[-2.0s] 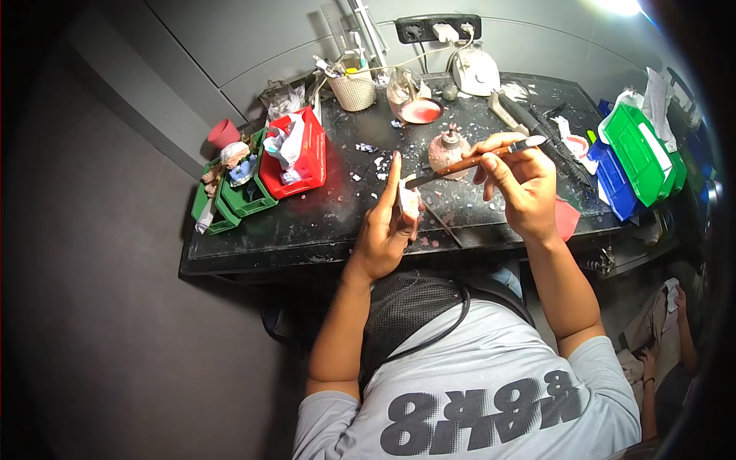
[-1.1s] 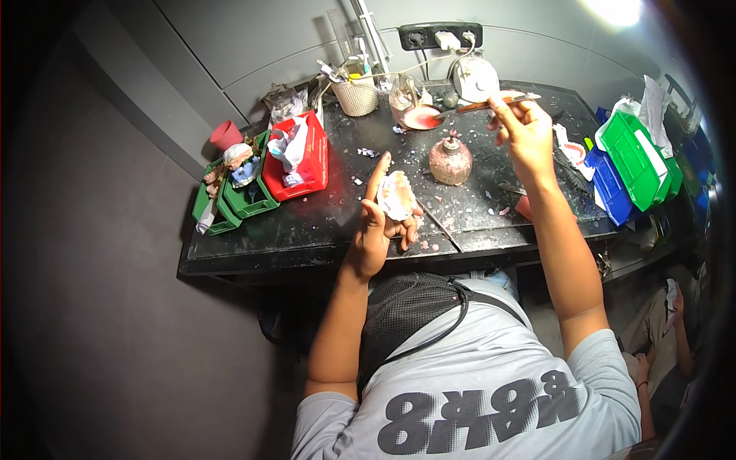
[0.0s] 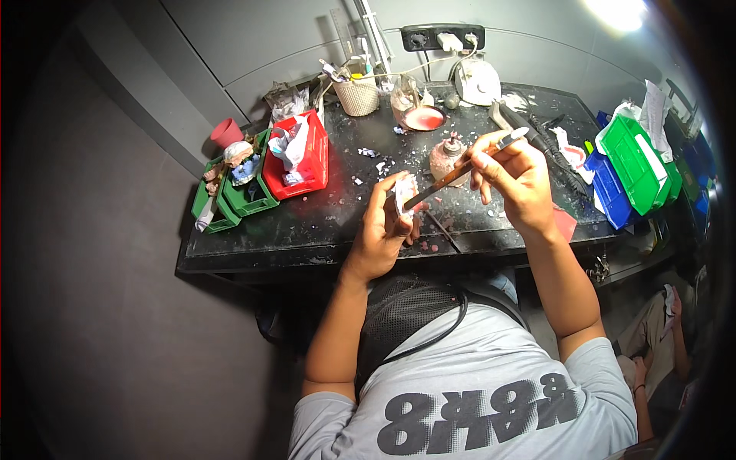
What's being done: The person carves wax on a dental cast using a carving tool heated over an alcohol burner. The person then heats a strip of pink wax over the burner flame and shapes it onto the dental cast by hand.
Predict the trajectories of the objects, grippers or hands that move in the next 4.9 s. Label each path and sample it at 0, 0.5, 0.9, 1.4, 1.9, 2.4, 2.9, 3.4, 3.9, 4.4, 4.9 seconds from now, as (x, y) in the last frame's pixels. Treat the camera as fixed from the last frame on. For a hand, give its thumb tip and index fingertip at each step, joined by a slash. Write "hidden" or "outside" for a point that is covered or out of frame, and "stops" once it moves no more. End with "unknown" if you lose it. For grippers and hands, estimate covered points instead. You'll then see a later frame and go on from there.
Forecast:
wooden-handled wax carving tool: (462, 170) (463, 172) (463, 172) (463, 168) (466, 169) (461, 170) (462, 174) (493, 104) (501, 112) (469, 153) (460, 160)
left hand: (410, 219)/(404, 173) (407, 219)/(404, 172) (403, 217)/(404, 173) (406, 217)/(404, 174) (402, 213)/(405, 174) (399, 211)/(405, 177) (395, 209)/(407, 179) (386, 205)/(407, 181) (386, 205)/(406, 178) (388, 208)/(414, 188) (389, 207)/(413, 188)
right hand: (478, 154)/(473, 147) (477, 162)/(471, 154) (477, 162)/(473, 156) (475, 159)/(473, 156) (480, 159)/(478, 153) (475, 163)/(472, 157) (476, 164)/(472, 160) (503, 94)/(501, 94) (514, 99)/(512, 102) (485, 138)/(480, 137) (470, 148)/(466, 142)

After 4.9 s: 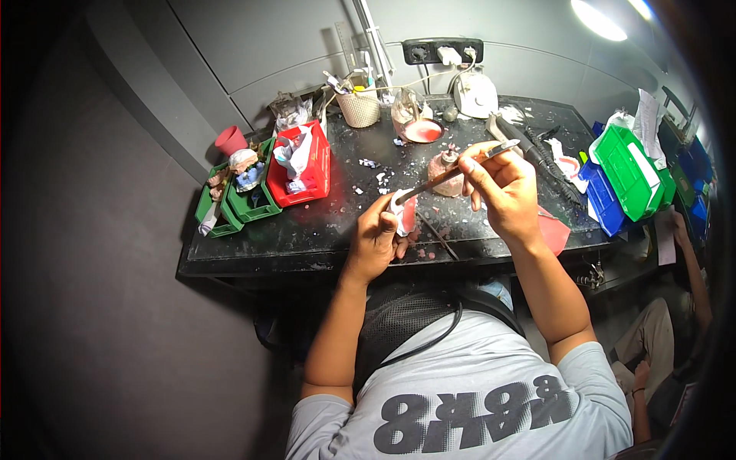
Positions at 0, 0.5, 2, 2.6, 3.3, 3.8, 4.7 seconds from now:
wooden-handled wax carving tool: (457, 171) (461, 166) (466, 175) (467, 174) (479, 119) (504, 146) (473, 175)
left hand: (389, 215)/(412, 197) (395, 217)/(409, 193) (411, 218)/(402, 180) (413, 219)/(404, 179) (414, 217)/(402, 179) (421, 222)/(400, 183) (420, 222)/(403, 183)
right hand: (467, 159)/(463, 154) (469, 156)/(466, 152) (475, 170)/(484, 177) (474, 169)/(484, 180) (488, 111)/(488, 113) (516, 133)/(513, 133) (479, 163)/(480, 161)

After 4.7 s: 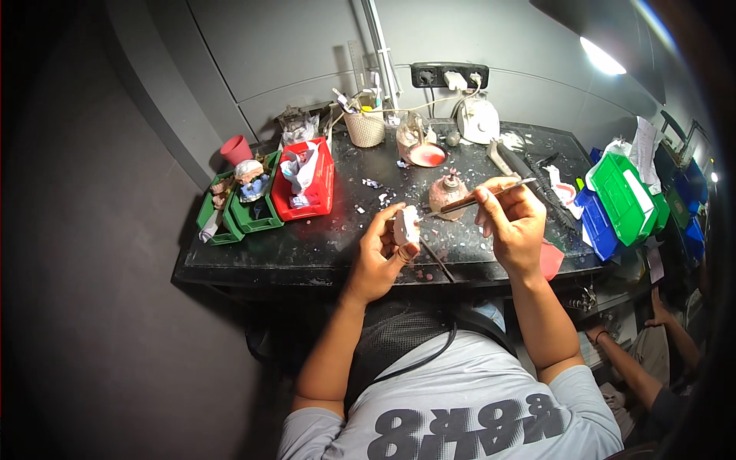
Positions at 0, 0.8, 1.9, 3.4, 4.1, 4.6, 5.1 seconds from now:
white dental cast with pink wax: (407, 228) (406, 227) (393, 221) (386, 221) stops
wooden-handled wax carving tool: (473, 200) (468, 200) (492, 215) stops
left hand: (419, 243)/(404, 205) (414, 241)/(404, 204) (376, 218)/(398, 203) (361, 214)/(396, 210) stops
right hand: (480, 188)/(481, 187) (472, 190)/(473, 188) outside outside/(614, 455) outside/(625, 455) outside/(626, 449) unknown

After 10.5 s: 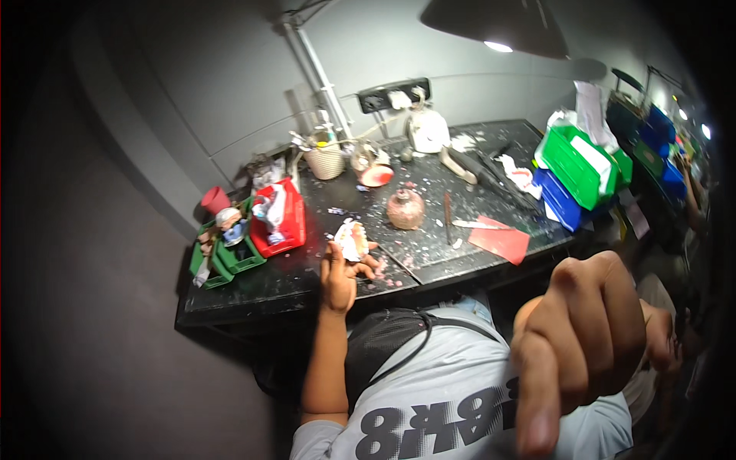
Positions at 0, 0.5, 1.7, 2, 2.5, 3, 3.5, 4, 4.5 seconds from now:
wooden-handled wax carving tool: (447, 215) (447, 215) (433, 144) (431, 156) (437, 158) (434, 155) (433, 154) (428, 164) (400, 188)
left hand: (329, 239)/(359, 230) (320, 245)/(351, 236) (329, 240)/(346, 223) (342, 243)/(334, 219) (331, 239)/(336, 222) (357, 249)/(341, 219) (357, 250)/(343, 220) (361, 249)/(347, 220) (366, 256)/(347, 222)
right hand: (673, 336)/(612, 386) (615, 330)/(561, 338) (441, 127)/(438, 134) (443, 139)/(442, 148) (447, 142)/(442, 147) (444, 144)/(440, 146) (442, 143)/(438, 143) (439, 149)/(435, 152) (410, 176)/(407, 171)

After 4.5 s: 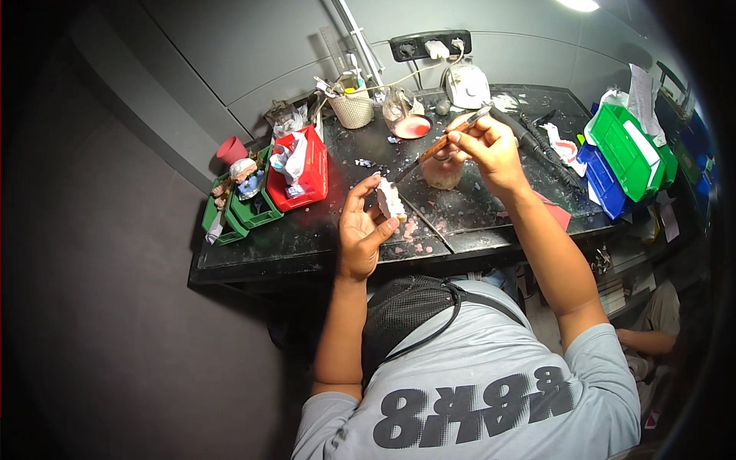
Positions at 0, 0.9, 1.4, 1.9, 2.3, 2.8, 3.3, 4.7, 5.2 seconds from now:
wooden-handled wax carving tool: (440, 144) (457, 134) (437, 149) (438, 152) (439, 149) (438, 154) (474, 107) (440, 149) (442, 150)
right hand: (453, 131)/(449, 126) (475, 115)/(470, 117) (449, 137)/(446, 130) (449, 140)/(445, 131) (450, 140)/(446, 131) (449, 141)/(445, 133) (483, 98)/(481, 97) (450, 139)/(446, 130) (451, 144)/(447, 136)

